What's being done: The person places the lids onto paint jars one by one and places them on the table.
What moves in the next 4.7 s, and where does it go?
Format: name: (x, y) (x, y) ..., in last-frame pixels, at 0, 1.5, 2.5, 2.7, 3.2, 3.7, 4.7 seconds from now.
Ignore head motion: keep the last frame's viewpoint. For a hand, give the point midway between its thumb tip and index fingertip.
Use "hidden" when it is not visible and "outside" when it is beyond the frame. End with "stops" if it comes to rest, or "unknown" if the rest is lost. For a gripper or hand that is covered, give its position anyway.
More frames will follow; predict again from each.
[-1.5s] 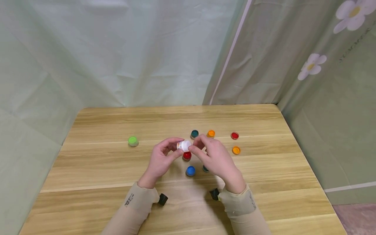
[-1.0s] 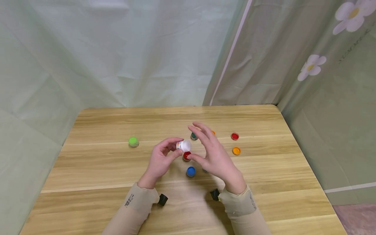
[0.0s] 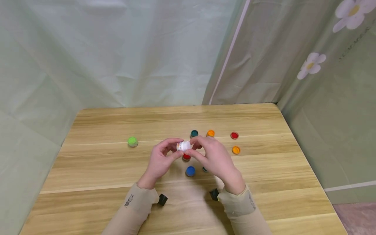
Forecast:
white paint jar with lid: (184, 146) (183, 148) (183, 147) (184, 147) (183, 148) (184, 147) (163, 142)
left hand: (176, 147) (176, 148) (177, 149) (177, 150) (176, 149) (177, 148) (158, 141)

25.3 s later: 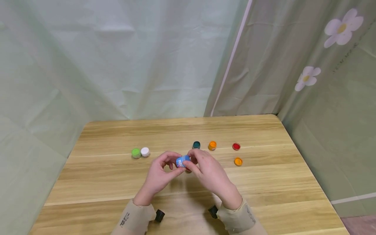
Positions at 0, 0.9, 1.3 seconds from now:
blue paint jar: (181, 162) (173, 158) (162, 154)
blue jar lid: (186, 160) (173, 156) (162, 152)
left hand: (176, 163) (168, 157) (158, 154)
right hand: (178, 162) (186, 153) (197, 154)

